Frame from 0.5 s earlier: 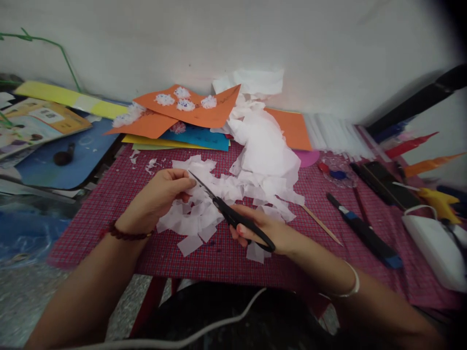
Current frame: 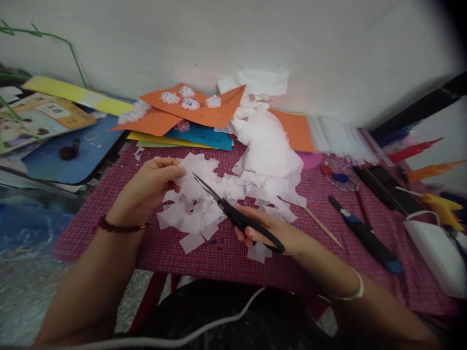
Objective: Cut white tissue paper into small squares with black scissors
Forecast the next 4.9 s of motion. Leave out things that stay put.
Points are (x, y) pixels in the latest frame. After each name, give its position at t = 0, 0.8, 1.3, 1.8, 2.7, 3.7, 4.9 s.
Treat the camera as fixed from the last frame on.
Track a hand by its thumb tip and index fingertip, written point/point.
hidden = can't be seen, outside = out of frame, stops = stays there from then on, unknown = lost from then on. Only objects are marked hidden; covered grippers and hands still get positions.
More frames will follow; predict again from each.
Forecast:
black-handled scissors: (232, 212) (229, 209) (230, 209) (301, 163) (335, 153) (262, 208) (236, 206)
small white tissue paper piece: (187, 177) (197, 183) (186, 155) hidden hidden hidden hidden
white tissue paper strip: hidden hidden hidden hidden hidden (196, 156) (203, 179)
left hand: (190, 174)/(181, 177) (201, 182)/(193, 187) (192, 179)/(194, 163) (209, 181)/(216, 158) (213, 180)/(209, 180) (197, 150)/(192, 131) (205, 189)/(210, 149)
right hand: (241, 234)/(226, 223) (229, 232)/(221, 218) (255, 227)/(228, 228) (338, 181)/(277, 176) (369, 163)/(305, 158) (283, 239)/(247, 211) (249, 222)/(231, 215)

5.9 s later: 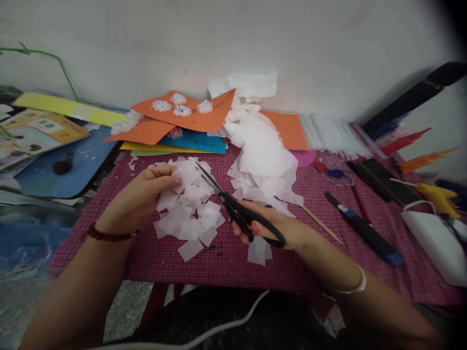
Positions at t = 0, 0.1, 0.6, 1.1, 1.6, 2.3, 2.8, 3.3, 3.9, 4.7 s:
black-handled scissors: (233, 205) (232, 204) (228, 212) (230, 206) (229, 216) (230, 217) (228, 216) (229, 214) (235, 206) (228, 211)
white tissue paper strip: (188, 178) (185, 175) (195, 189) (185, 176) (195, 195) (196, 195) (194, 195) (198, 196) (184, 180) (196, 189)
left hand: (186, 183)/(180, 186) (183, 179)/(178, 179) (198, 194)/(191, 199) (189, 178)/(191, 184) (197, 193)/(188, 202) (196, 194)/(191, 200) (197, 200)/(194, 203) (198, 195)/(188, 200) (183, 182)/(176, 187) (199, 186)/(189, 190)
right hand: (251, 228)/(230, 219) (256, 227)/(231, 221) (241, 240)/(224, 221) (252, 216)/(233, 227) (238, 251)/(223, 221) (233, 254)/(224, 217) (231, 245)/(223, 217) (232, 237)/(222, 214) (238, 235)/(225, 210) (241, 232)/(230, 226)

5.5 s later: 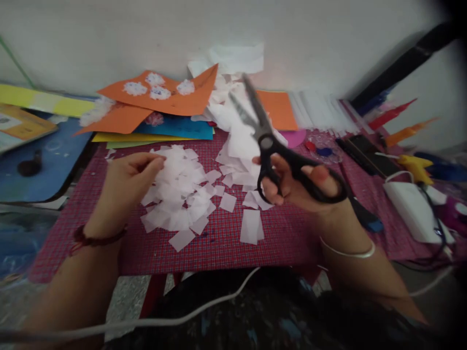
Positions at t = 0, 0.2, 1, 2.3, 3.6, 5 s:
black-handled scissors: (271, 148) (312, 124) (322, 125) (209, 196) (207, 200) (205, 202)
white tissue paper strip: hidden hidden (249, 167) (161, 174) (167, 182) (171, 185)
left hand: (162, 163)/(165, 166) (163, 154)/(164, 165) (242, 165)/(248, 167) (161, 170)/(156, 178) (174, 177)/(163, 186) (174, 184)/(166, 189)
right hand: (313, 172)/(257, 171) (347, 127)/(284, 138) (347, 130)/(292, 141) (221, 223)/(201, 204) (212, 230)/(202, 209) (208, 234)/(200, 209)

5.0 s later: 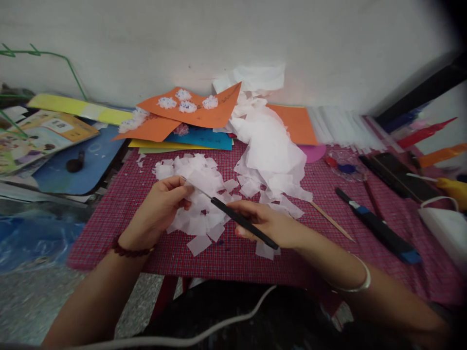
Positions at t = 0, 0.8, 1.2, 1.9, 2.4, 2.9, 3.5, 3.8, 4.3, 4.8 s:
black-handled scissors: (225, 209) (237, 201) (360, 132) (360, 148) (353, 161) (255, 216) (237, 201) (243, 201) (235, 209) (235, 203)
white tissue paper strip: hidden hidden hidden (284, 189) (271, 167) (190, 186) (195, 184) (190, 182) (192, 191) (192, 190)
left hand: (198, 190)/(190, 193) (194, 187)/(193, 179) (182, 183)/(190, 168) (281, 196)/(275, 198) (269, 176)/(259, 169) (198, 180)/(191, 178) (201, 183)/(198, 181) (193, 185)/(184, 188) (198, 186)/(190, 192) (194, 190)/(191, 190)
right hand: (229, 241)/(219, 216) (271, 213)/(236, 217) (378, 139)/(305, 150) (383, 155)/(325, 157) (394, 190)/(318, 172) (278, 255)/(239, 210) (245, 223)/(228, 201) (259, 226)/(231, 205) (247, 238)/(225, 215) (240, 224)/(228, 210)

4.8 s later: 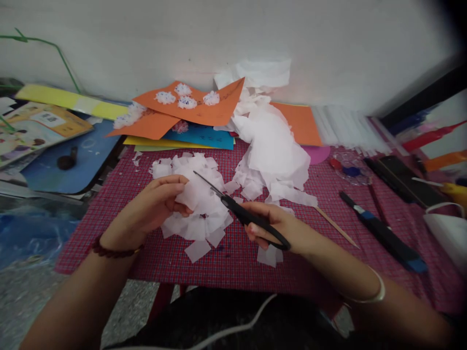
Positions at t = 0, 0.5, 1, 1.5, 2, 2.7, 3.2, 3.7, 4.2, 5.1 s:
black-handled scissors: (237, 208) (239, 216) (233, 214) (248, 212) (356, 155) (348, 163) (353, 170) (290, 222) (229, 208) (227, 212)
white tissue paper strip: (190, 193) (180, 178) (194, 190) hidden hidden hidden hidden hidden hidden hidden
white tissue paper strip: hidden hidden hidden hidden hidden hidden (280, 185) (181, 169) (175, 157) (183, 182)
left hand: (193, 193)/(189, 193) (180, 184)/(173, 182) (195, 192)/(190, 196) (181, 188)/(182, 176) unknown
right hand: (242, 232)/(229, 215) (258, 244)/(230, 225) (246, 235)/(230, 227) (288, 234)/(246, 227) (390, 163)/(323, 163) (370, 176)/(318, 177) (392, 196)/(317, 179) (343, 261)/(282, 243) (252, 232)/(233, 230) (228, 241)/(213, 219)

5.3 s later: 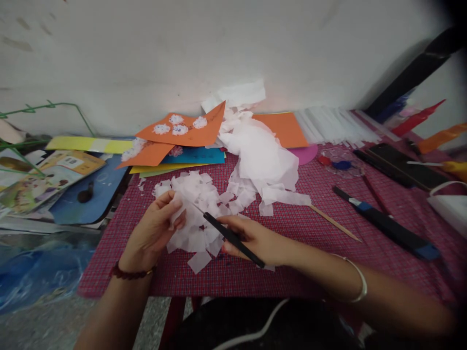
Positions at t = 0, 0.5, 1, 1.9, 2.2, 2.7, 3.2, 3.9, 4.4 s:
white tissue paper strip: (182, 206) (182, 208) (182, 208) (169, 209) (176, 211) (176, 210) (165, 196) (176, 201) (173, 199)
left hand: (185, 201)/(178, 205) (189, 204)/(173, 215) (190, 208)/(181, 215) (177, 200)/(170, 200) (184, 204)/(180, 191) (180, 202)/(177, 192) (172, 204)/(166, 205) (179, 206)/(174, 207) (172, 206)/(183, 195)
right hand: (216, 255)/(208, 231) (217, 257)/(209, 229) (219, 251)/(209, 231) (224, 264)/(222, 250) (222, 258)/(222, 247) (219, 239)/(226, 238) (228, 255)/(226, 249) (233, 239)/(220, 242) (243, 225)/(211, 245)

